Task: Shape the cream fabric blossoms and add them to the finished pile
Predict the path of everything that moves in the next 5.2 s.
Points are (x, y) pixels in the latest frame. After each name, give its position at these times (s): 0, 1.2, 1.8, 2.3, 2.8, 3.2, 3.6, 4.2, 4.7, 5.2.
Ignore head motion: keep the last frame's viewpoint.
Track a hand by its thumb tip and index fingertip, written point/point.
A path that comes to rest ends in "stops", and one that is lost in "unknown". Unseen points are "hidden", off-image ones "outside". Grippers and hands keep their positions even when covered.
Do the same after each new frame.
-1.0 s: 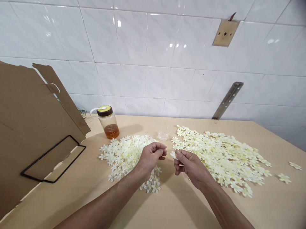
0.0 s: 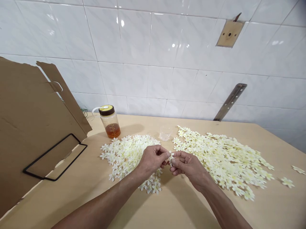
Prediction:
small stack of cream fabric blossoms: (171, 158) (165, 145) (172, 157) (177, 158) (173, 158) (176, 157) (173, 158) (177, 159) (175, 161) (176, 157)
left hand: (171, 154)/(169, 157) (164, 144)/(162, 150) (171, 155)/(168, 155) (171, 153)/(169, 154) (172, 152)/(170, 158) (165, 153)/(163, 154) (174, 155)/(170, 160) (172, 152)/(169, 158) (173, 154)/(170, 159) (165, 155)/(163, 155)
right hand: (172, 160)/(171, 159) (171, 160)/(167, 158) (175, 156)/(174, 162) (178, 152)/(177, 163) (175, 156)/(174, 167) (177, 154)/(178, 165) (176, 156)/(175, 165) (178, 153)/(179, 165) (175, 156)/(176, 168) (180, 153)/(180, 164)

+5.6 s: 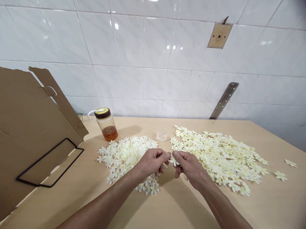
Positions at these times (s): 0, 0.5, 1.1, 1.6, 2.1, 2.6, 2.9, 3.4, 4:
left hand: (172, 155)/(170, 164) (169, 160)/(167, 162) (168, 152)/(166, 157) (168, 151)/(165, 158) (167, 157)/(165, 162) (170, 157)/(166, 162) (166, 155)/(166, 159) (180, 183)/(178, 166) (187, 197)/(190, 188)
right hand: (173, 153)/(175, 165) (171, 158)/(171, 165) (173, 153)/(177, 166) (172, 158)/(174, 168) (172, 154)/(176, 166) (172, 157)/(172, 165) (177, 150)/(178, 161) (175, 152)/(173, 151) (188, 161)/(190, 163)

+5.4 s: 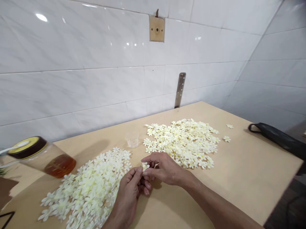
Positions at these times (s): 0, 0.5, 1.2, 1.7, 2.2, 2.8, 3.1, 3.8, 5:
right hand: (146, 173)/(142, 164) (148, 169)/(145, 172) (146, 169)/(151, 178) (145, 171)/(140, 163) (147, 171)/(146, 174) (147, 175)/(142, 166) (148, 176)/(144, 167) (145, 171)/(141, 158) (147, 169)/(140, 167)

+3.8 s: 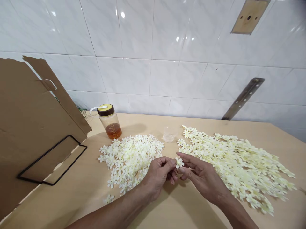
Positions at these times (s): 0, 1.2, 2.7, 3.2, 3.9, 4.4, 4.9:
right hand: (182, 168)/(177, 154) (184, 167)/(176, 161) (184, 161)/(183, 162) (181, 174)/(175, 163) (183, 171)/(178, 167) (181, 169)/(177, 158) (182, 166)/(177, 168)

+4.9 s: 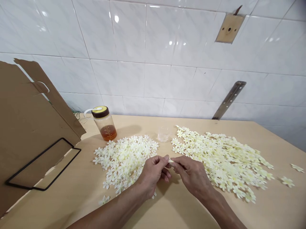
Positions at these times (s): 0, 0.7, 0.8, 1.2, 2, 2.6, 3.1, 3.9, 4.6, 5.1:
left hand: (169, 155)/(169, 166) (171, 156)/(171, 164) (172, 157)/(171, 163) (171, 156)/(170, 161) (173, 161)/(172, 172) (170, 156)/(170, 160) (172, 157)/(173, 161) (170, 158)/(169, 157) (165, 156)/(168, 159) (171, 159)/(168, 162)
right hand: (175, 163)/(170, 165) (174, 164)/(174, 171) (173, 164)/(172, 170) (174, 162)/(171, 164) (178, 164)/(171, 161) (174, 163)/(170, 160) (174, 164)/(170, 163) (174, 161)/(172, 165) stops

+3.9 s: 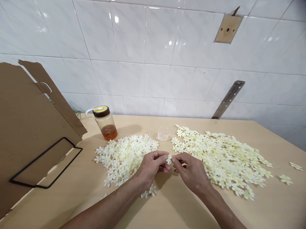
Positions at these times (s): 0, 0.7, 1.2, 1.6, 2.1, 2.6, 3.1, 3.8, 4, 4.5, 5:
small stack of cream fabric blossoms: (169, 159) (173, 156) (171, 158) (171, 159) (171, 164) (171, 165) (178, 161) (177, 159) (178, 160) (175, 164) (173, 170)
left hand: (170, 156)/(169, 155) (165, 155)/(167, 157) (170, 157)/(168, 160) (173, 158)/(171, 163) (170, 161)/(169, 166) (170, 161)/(169, 167) (168, 157)/(166, 162) (168, 158)/(166, 161) (170, 157)/(169, 163) (169, 155)/(167, 160) (163, 148)/(160, 152)
right hand: (174, 159)/(172, 163) (176, 157)/(174, 162) (176, 160)/(174, 163) (174, 161)/(173, 162) (172, 161)/(172, 166) (171, 165)/(174, 172) (178, 155)/(181, 167) (179, 153)/(180, 165) (179, 153)/(179, 165) (175, 157)/(176, 171) (171, 160)/(177, 172)

